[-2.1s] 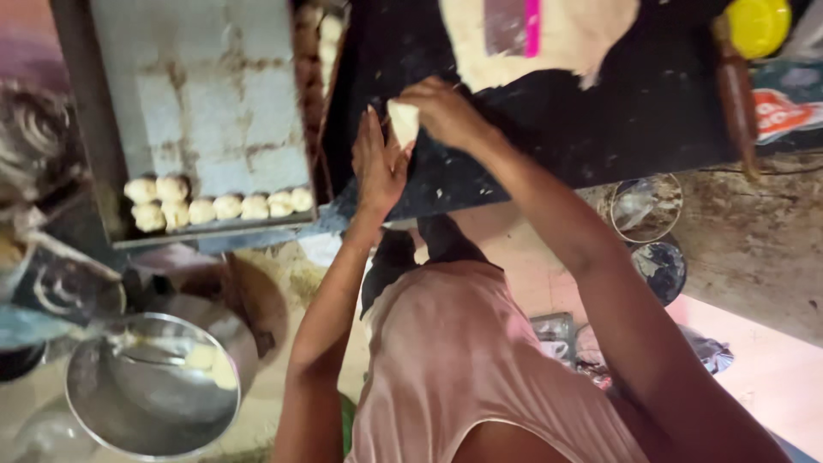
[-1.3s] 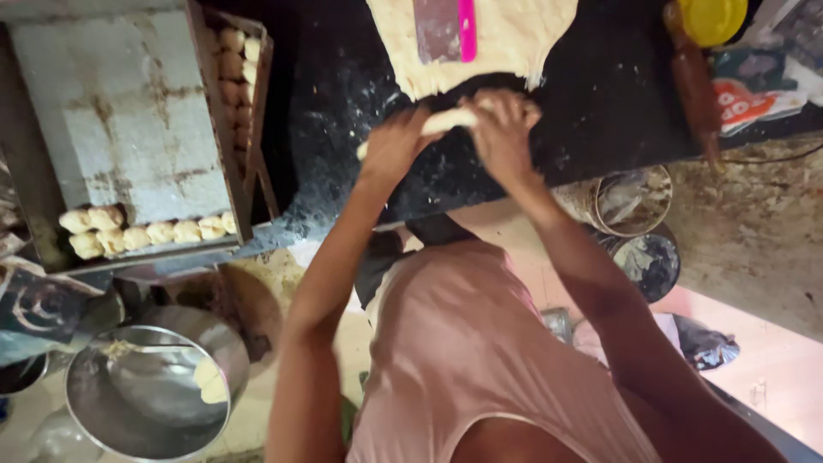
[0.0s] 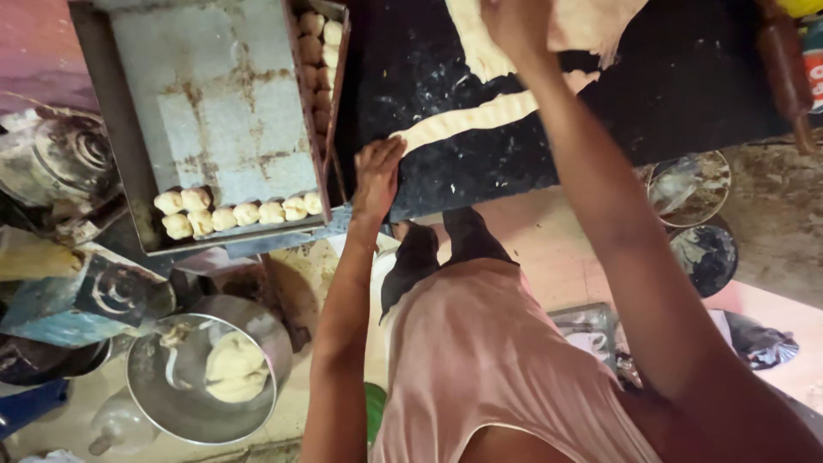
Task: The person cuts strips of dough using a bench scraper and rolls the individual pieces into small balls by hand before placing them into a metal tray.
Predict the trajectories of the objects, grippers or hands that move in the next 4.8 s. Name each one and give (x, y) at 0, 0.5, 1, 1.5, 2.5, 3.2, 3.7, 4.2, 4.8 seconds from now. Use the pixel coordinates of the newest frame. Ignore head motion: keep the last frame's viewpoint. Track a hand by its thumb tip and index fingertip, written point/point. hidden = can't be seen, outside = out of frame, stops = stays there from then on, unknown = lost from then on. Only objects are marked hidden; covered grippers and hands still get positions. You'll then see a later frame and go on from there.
bench scraper with pink handle: hidden (456, 73) (505, 91) (558, 76) (509, 29) stops
long dough strip: (489, 114) (529, 104) hidden hidden hidden hidden hidden hidden hidden
small dough piece: hidden (418, 131) (398, 135) (414, 131) (408, 115) (403, 130) (354, 148) (300, 194) (252, 198)
left hand: (394, 160)/(404, 138) (415, 153)/(421, 133) (398, 136)/(400, 129) (423, 129)/(400, 104) (405, 124)/(401, 93) (400, 134)/(393, 126) (352, 160)/(342, 134) (286, 216)/(267, 181) (190, 222)/(164, 203)
right hand: (473, 11)/outside (457, 85)/(474, 54) (500, 82)/(519, 60) (555, 65)/(574, 44) (431, 140)/(408, 112) (431, 136)/(417, 109) (366, 168)/(358, 163) (287, 223)/(260, 206) (223, 193)/(206, 180)

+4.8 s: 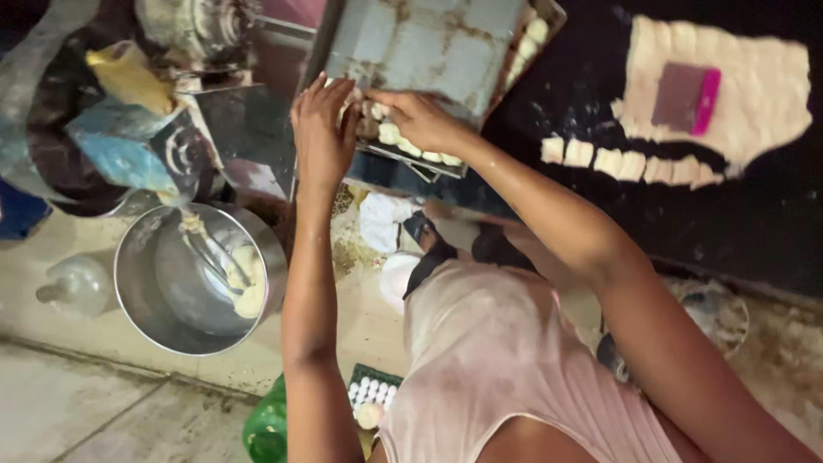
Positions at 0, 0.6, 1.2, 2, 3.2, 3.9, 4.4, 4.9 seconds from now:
small dough piece: (425, 130) (393, 119) stops
small dough piece: (552, 150) (541, 136) (567, 146) (551, 111) (551, 129) (417, 122) stops
small dough piece: (579, 154) (579, 154) (579, 154) (579, 154) (579, 154) (579, 154) (586, 167) (520, 146)
left hand: (359, 115)/(352, 85) (543, 153)/(559, 119) (606, 147)/(612, 123) (571, 111)/(568, 101) (570, 136)/(579, 108) (398, 171)/(363, 141) (495, 162)/(497, 139) (534, 139)/(533, 124)
right hand: (386, 109)/(375, 90) (558, 141)/(563, 116) (619, 153)/(621, 128) (587, 137)/(585, 131) (589, 151)/(589, 144) (438, 74)/(433, 53) (590, 168)/(592, 149) (587, 140)/(581, 126)

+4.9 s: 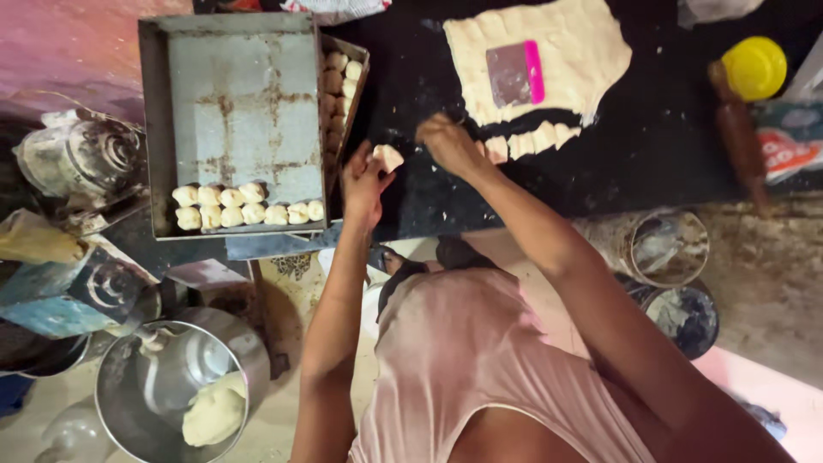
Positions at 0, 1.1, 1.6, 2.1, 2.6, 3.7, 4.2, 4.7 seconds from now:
small dough piece: (387, 157) (401, 129) (339, 163) (278, 198) stops
left hand: (379, 155)/(374, 141) (404, 135)/(405, 110) (325, 221)/(285, 188) (268, 395)/(214, 382) (278, 401)/(245, 383) (472, 145)/(462, 145) unknown
right hand: (422, 138)/(409, 129) (430, 151)/(420, 143) (352, 203)/(329, 191) (317, 173)/(306, 158) (435, 186)/(429, 169) unknown

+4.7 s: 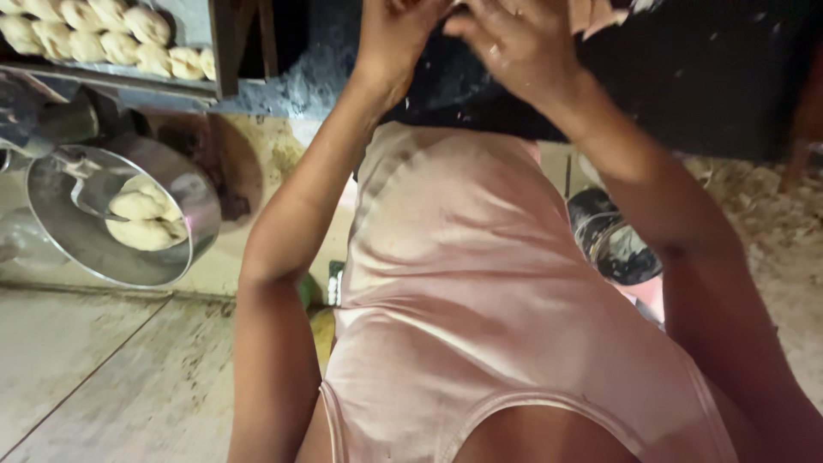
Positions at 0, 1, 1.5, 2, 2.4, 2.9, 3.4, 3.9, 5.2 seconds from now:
small dough piece: hidden (378, 20) (239, 62) (221, 55) (205, 49) stops
small dough piece: (473, 39) (473, 39) (473, 39) (473, 39) (471, 44) (383, 14) outside outside (226, 56)
left hand: outside/(443, 5) (383, 24)/(380, 0) (249, 75)/(246, 23) (215, 25)/(226, 5) (329, 66)/(333, 30) (376, 17)/outside outside (386, 12)/outside (299, 33)/(300, 29)
right hand: (467, 31)/outside (457, 18)/outside (251, 63)/(234, 5) outside (482, 47)/(471, 23) (412, 6)/outside (448, 37)/outside (401, 16)/(399, 7) (371, 44)/(357, 19)

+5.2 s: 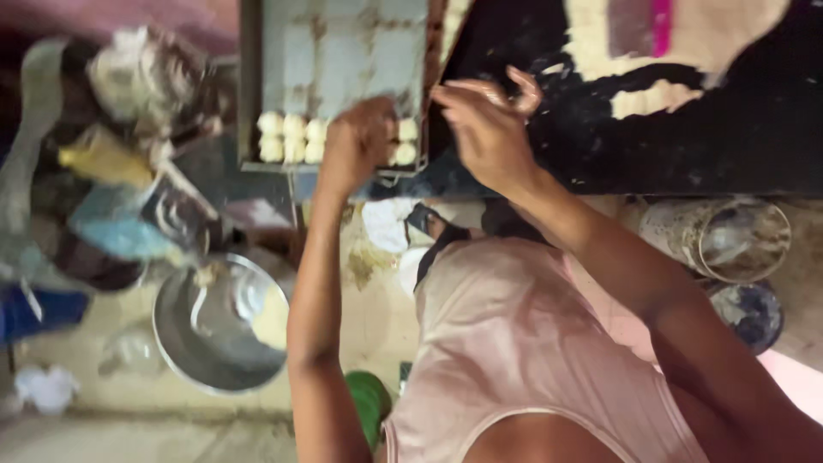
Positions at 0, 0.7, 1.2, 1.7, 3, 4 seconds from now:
small dough piece: (628, 104) (465, 104) (448, 76) (458, 86) hidden (203, 141)
small dough piece: (658, 96) (658, 96) (658, 96) (658, 96) (658, 96) (580, 109)
left hand: (386, 120)/(385, 118) (463, 108)/(464, 90) (443, 75)/(444, 59) (459, 87)/(466, 65) (236, 189)/(185, 167) (521, 138)/(522, 94)
right hand: (454, 112)/(441, 96) (509, 71)/(508, 58) (467, 71)/(457, 60) (478, 65)/(479, 52) (281, 190)/(254, 182) (566, 106)/(559, 91)

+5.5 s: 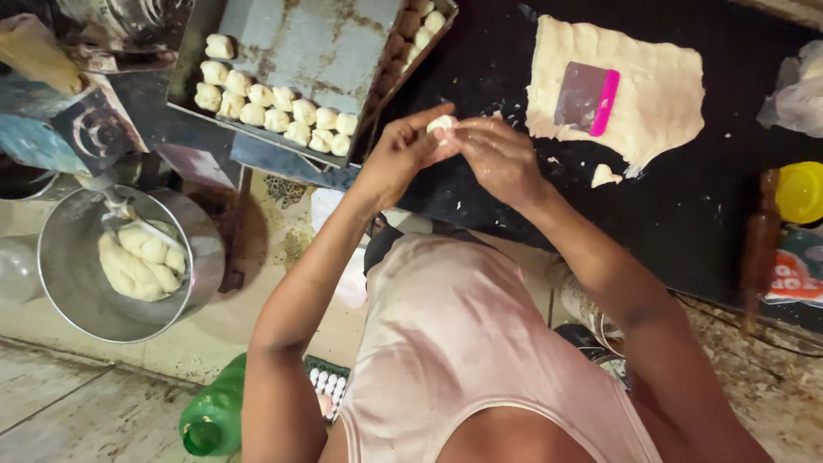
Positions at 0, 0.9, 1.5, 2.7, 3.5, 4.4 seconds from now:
small dough piece: (441, 127) (315, 94) (231, 72) stops
small dough piece: (604, 175) (604, 175) (530, 179) (476, 142) (344, 145) (272, 74)
left hand: (439, 135)/(451, 113) (280, 88)/(280, 73) (520, 174)/(535, 152) (480, 150)/(486, 133) (311, 156)/(300, 119) (388, 186)/(389, 163)
right hand: (456, 129)/(450, 121) (396, 104)/(390, 87) (539, 171)/(552, 150) (492, 136)/(492, 123) (354, 161)/(344, 125) (447, 176)/(427, 168)

